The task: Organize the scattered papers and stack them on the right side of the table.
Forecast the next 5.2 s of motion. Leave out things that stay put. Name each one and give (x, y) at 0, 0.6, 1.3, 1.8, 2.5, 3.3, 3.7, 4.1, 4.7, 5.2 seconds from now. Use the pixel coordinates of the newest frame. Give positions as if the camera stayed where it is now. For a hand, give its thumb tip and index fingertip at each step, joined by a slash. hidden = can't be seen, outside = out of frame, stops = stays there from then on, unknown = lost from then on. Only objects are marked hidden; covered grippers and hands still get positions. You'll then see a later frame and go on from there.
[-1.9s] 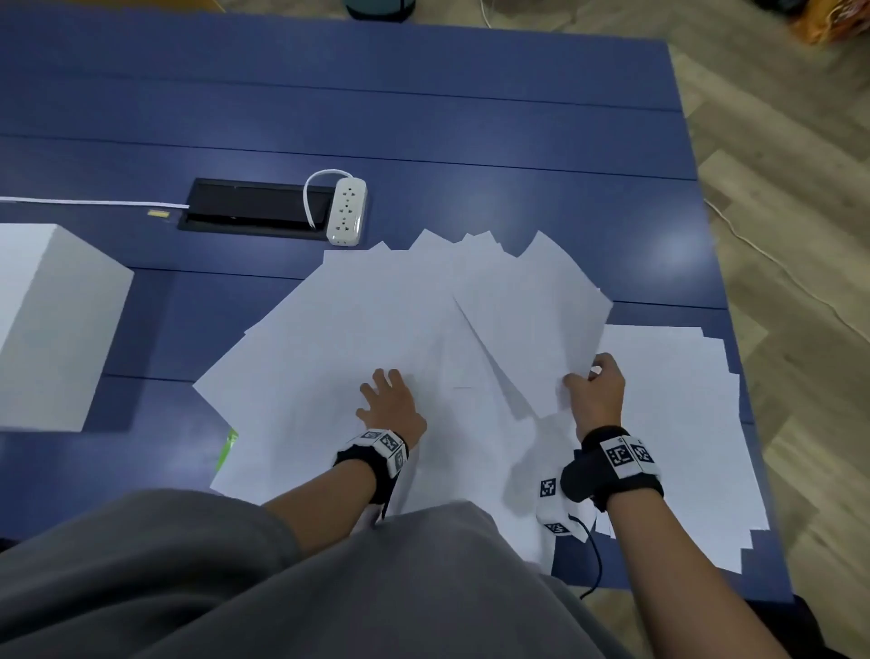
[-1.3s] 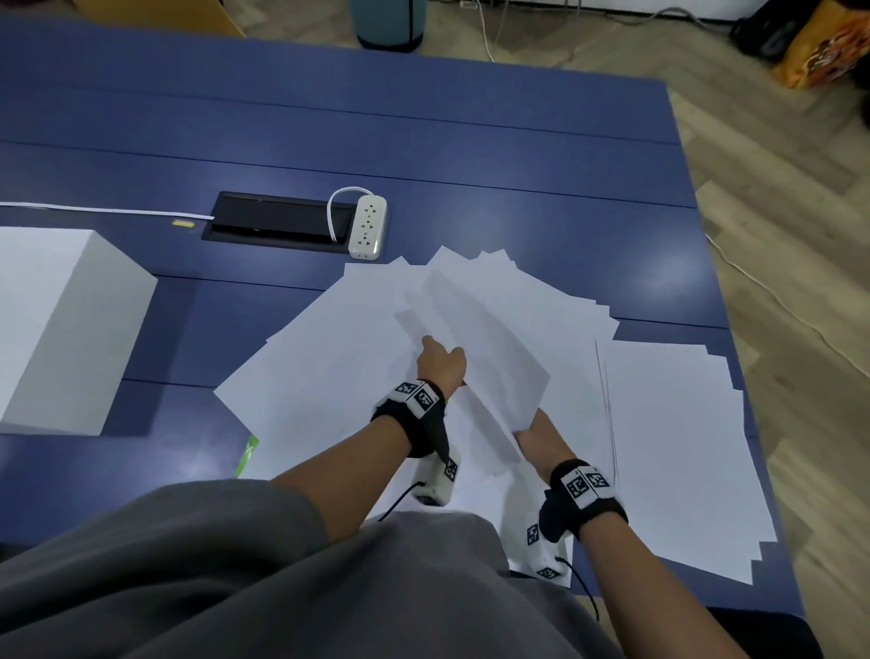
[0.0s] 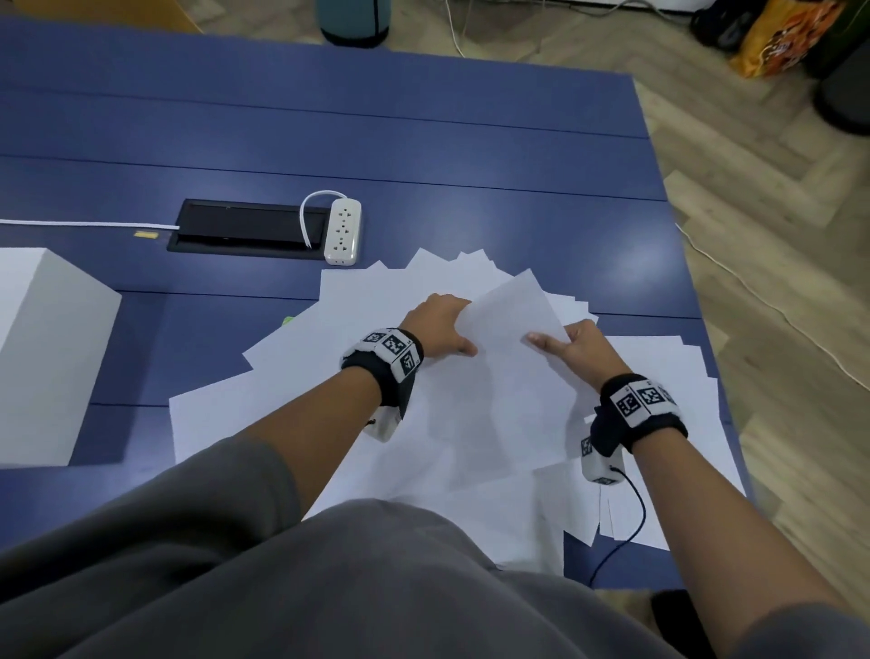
white paper sheets: (510, 374) (484, 350) (613, 416) (656, 439) (657, 425) stops
white paper sheets: hidden hidden hidden hidden hidden (278, 439) (289, 435) (398, 418) (457, 383) (471, 329)
left hand: (479, 351)/(477, 327) (436, 325)/(437, 325) (563, 367)/(551, 369) (603, 411)/(600, 407) (497, 391)/(501, 370) (382, 444)/(337, 400) (369, 428)/(361, 404) (379, 388)/(396, 353) (404, 368)/(411, 354) (437, 335)/(432, 319)
right hand: (527, 335)/(558, 357) (521, 382)/(524, 369) (659, 417)/(673, 429) (689, 460)/(725, 431) (609, 443)/(611, 399) (559, 423)/(561, 384) (472, 413)/(468, 374) (482, 418)/(474, 396) (520, 360)/(517, 361) (513, 359)/(519, 359)

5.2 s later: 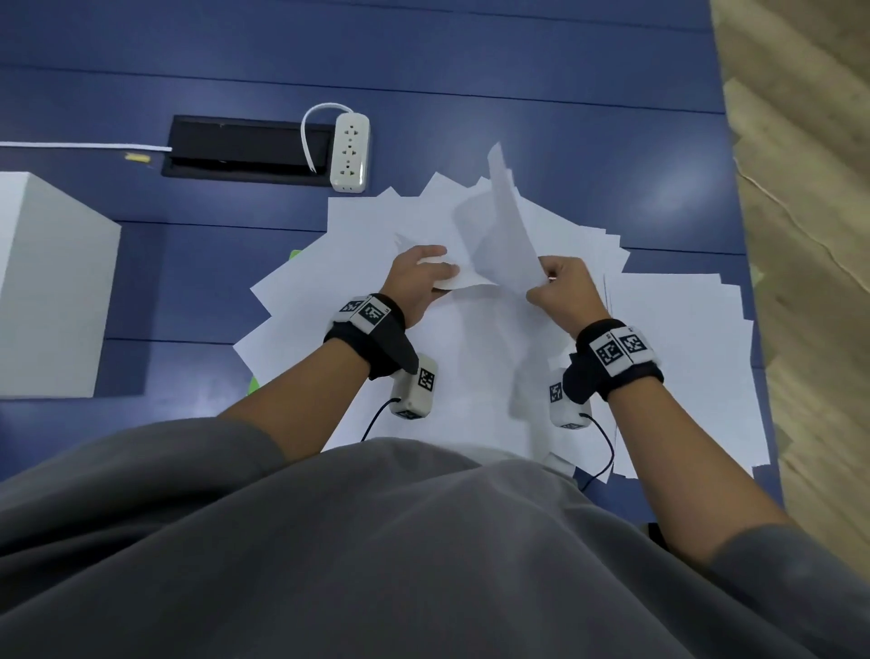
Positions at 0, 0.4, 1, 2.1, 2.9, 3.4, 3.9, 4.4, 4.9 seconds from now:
white paper sheets: (492, 265) (483, 295) (472, 310) (675, 371) (672, 385) (680, 380) stops
left hand: (454, 271)/(449, 254) (455, 252)/(438, 194) (445, 252)/(455, 239) (647, 339)/(589, 326) (629, 360)/(626, 369) (612, 355)/(613, 340) (488, 397)/(500, 336) (463, 404)/(477, 343) (475, 362)/(477, 362)
right hand: (536, 298)/(543, 298) (524, 338)/(505, 327) (482, 332)/(492, 305) (728, 365)/(712, 344) (736, 394)/(753, 365) (636, 383)/(652, 337) stops

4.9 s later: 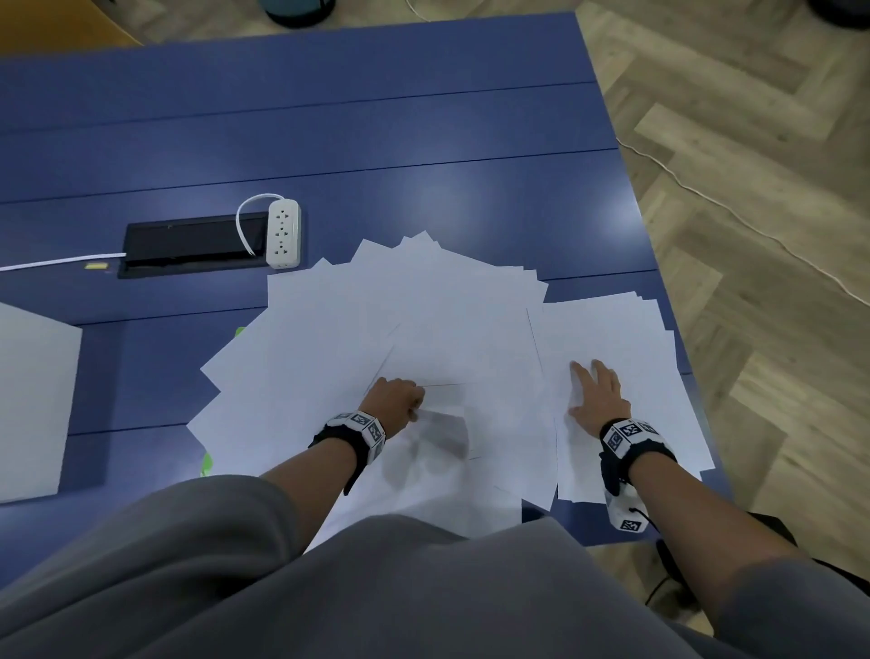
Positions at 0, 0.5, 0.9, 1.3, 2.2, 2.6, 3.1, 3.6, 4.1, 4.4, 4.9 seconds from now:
white paper sheets: (415, 455) (434, 435) (400, 366) (347, 387) (394, 357) (388, 372) (412, 344) (413, 332) (395, 351) (386, 373) (457, 378)
left hand: (410, 409)/(411, 409) (410, 372)/(424, 373) (335, 329)/(346, 324) (280, 361)/(291, 351) (326, 362)/(338, 350) (327, 351)/(330, 353) (330, 349)/(331, 355) (329, 328)/(337, 325) (333, 324)/(328, 320) (343, 335)/(336, 325) (418, 329)/(426, 322)
right hand: (575, 409)/(577, 363) (548, 402)/(533, 372) (463, 425)/(501, 387) (475, 418)/(492, 401) (460, 398)/(462, 406) (438, 402)/(434, 396) (452, 405)/(453, 401) (460, 404)/(463, 393) (421, 455)/(420, 425) (466, 372)/(457, 368) (482, 390)/(485, 371)

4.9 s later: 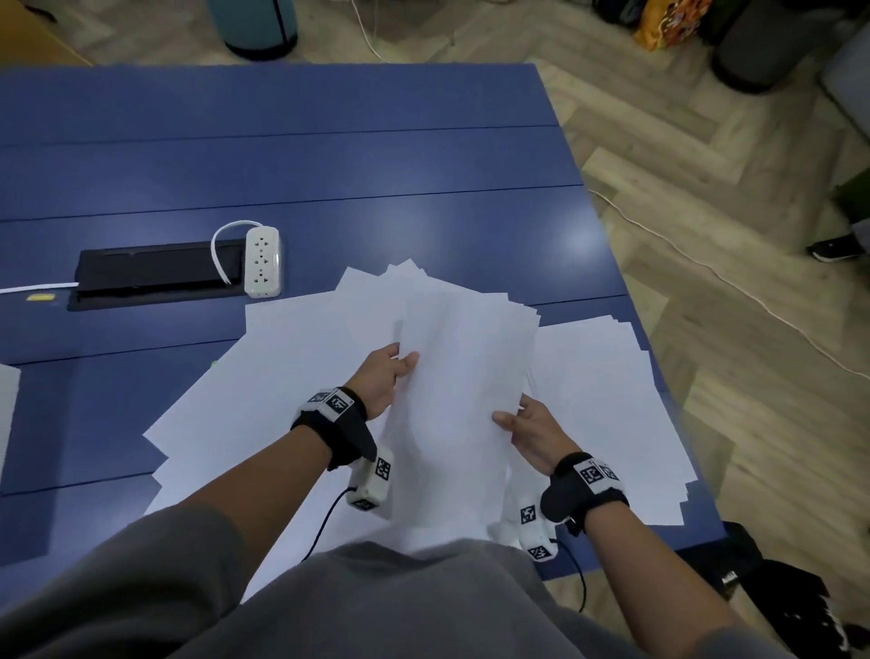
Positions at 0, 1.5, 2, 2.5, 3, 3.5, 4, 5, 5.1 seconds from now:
white paper sheets: (459, 405) (603, 407) stops
white paper sheet: hidden hidden (344, 444) (335, 455) (363, 416) (303, 433) (270, 475) (330, 462) (335, 453)
white paper sheet: hidden hidden hidden hidden hidden hidden (397, 397) (378, 283) (387, 292)
left hand: (420, 356)/(426, 349) (524, 403)/(529, 388) (369, 414)/(324, 373) (341, 421)/(315, 396) (348, 366)/(357, 364) (222, 381)/(237, 376) (201, 425)/(210, 433) (242, 416)/(248, 414) (242, 413)/(251, 407)
right hand: (491, 415)/(485, 396) (555, 424)/(562, 383) (557, 427)/(559, 390) (561, 425)/(559, 387) (411, 409)/(431, 377) (402, 435)/(387, 393) (385, 457)/(381, 418) (435, 269)/(428, 270) (428, 273)/(413, 261)

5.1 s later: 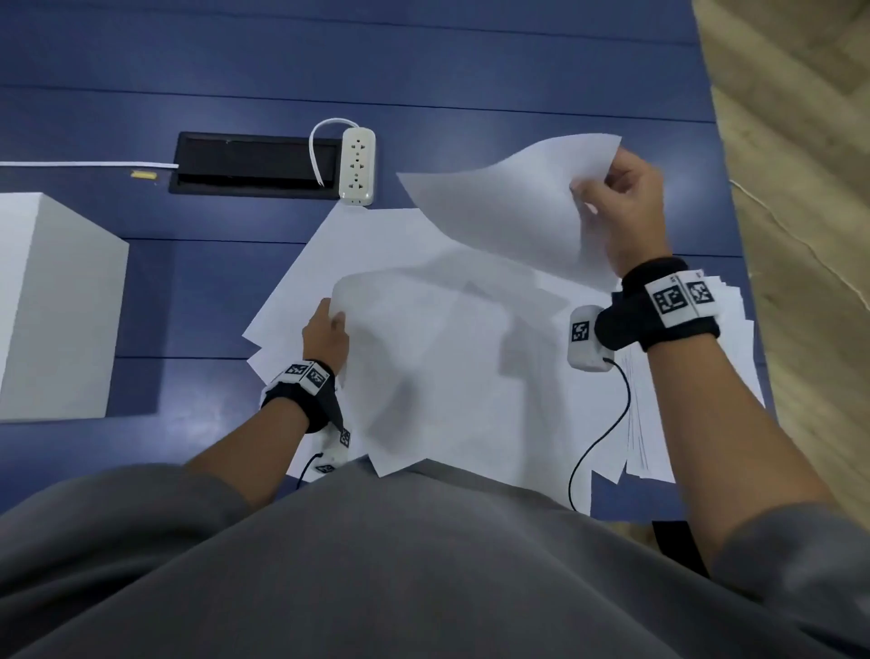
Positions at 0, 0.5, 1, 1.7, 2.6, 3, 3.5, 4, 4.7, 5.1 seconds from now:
white paper sheet: (419, 370) (455, 340) (494, 351) (585, 352) (682, 380) (696, 378) stops
white paper sheet: (523, 207) (465, 323) (498, 346) (589, 350) (684, 380) (696, 378) stops
white paper sheets: hidden hidden hidden hidden hidden hidden (545, 302) (545, 302) (608, 312) (550, 339)
left hand: (336, 316)/(343, 312) (410, 302)/(416, 289) (445, 302)/(449, 302) (551, 352)/(537, 324) (640, 390)/(639, 364) (612, 361)/(627, 336) (570, 371)/(581, 308) (571, 350)/(568, 330) (573, 275)/(583, 268) (476, 313)/(481, 296)
right hand: (575, 190)/(565, 172) (520, 265)/(520, 272) (551, 288)/(558, 295) (632, 356)/(652, 358) (710, 398)/(752, 368) (632, 379)/(648, 338) (635, 384)/(645, 341) (636, 384)/(645, 342) (625, 356)/(627, 335) (637, 307)/(611, 309)

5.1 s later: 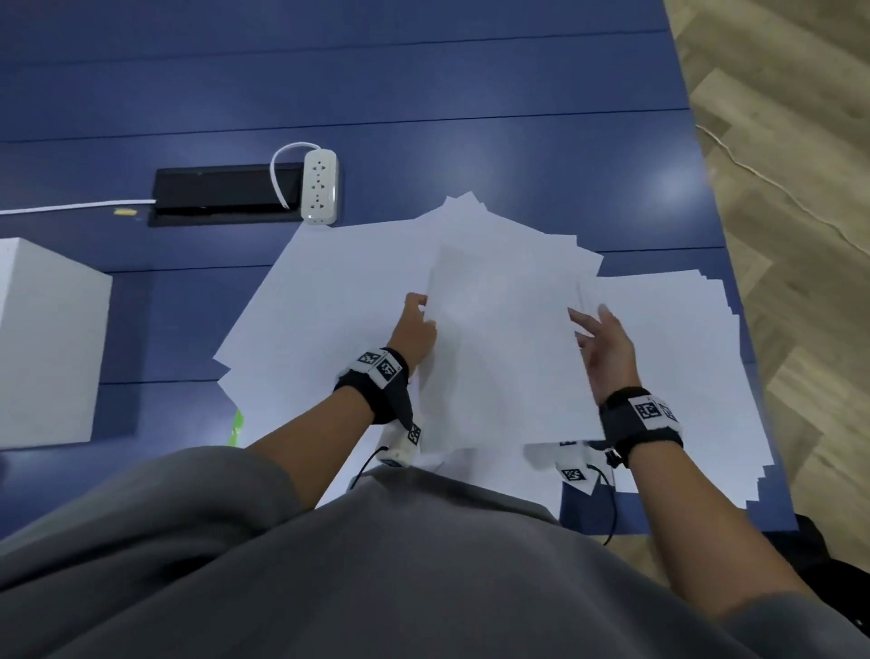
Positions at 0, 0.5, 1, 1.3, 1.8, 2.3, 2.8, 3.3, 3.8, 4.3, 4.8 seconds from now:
white paper sheets: (506, 347) (494, 386) (471, 354) (447, 346) (470, 344) (551, 358) (659, 386) (665, 377) stops
left hand: (428, 325)/(433, 307) (376, 349)/(340, 308) (343, 347)/(338, 304) (370, 305)/(374, 284) (471, 386)/(461, 347) (500, 332)/(480, 311) (599, 370)/(601, 366) (592, 373)/(592, 357) (511, 403)/(523, 373) (395, 442)/(458, 393) (444, 424)/(468, 381)
right hand: (590, 309)/(565, 313) (524, 370)/(526, 371) (512, 341)/(517, 336) (493, 329)/(495, 316) (450, 330)/(458, 319) (590, 349)/(590, 338) (712, 369)/(726, 336) (610, 376)/(626, 340) (605, 382)/(618, 340) (607, 384)/(619, 341) (563, 388)/(564, 355)

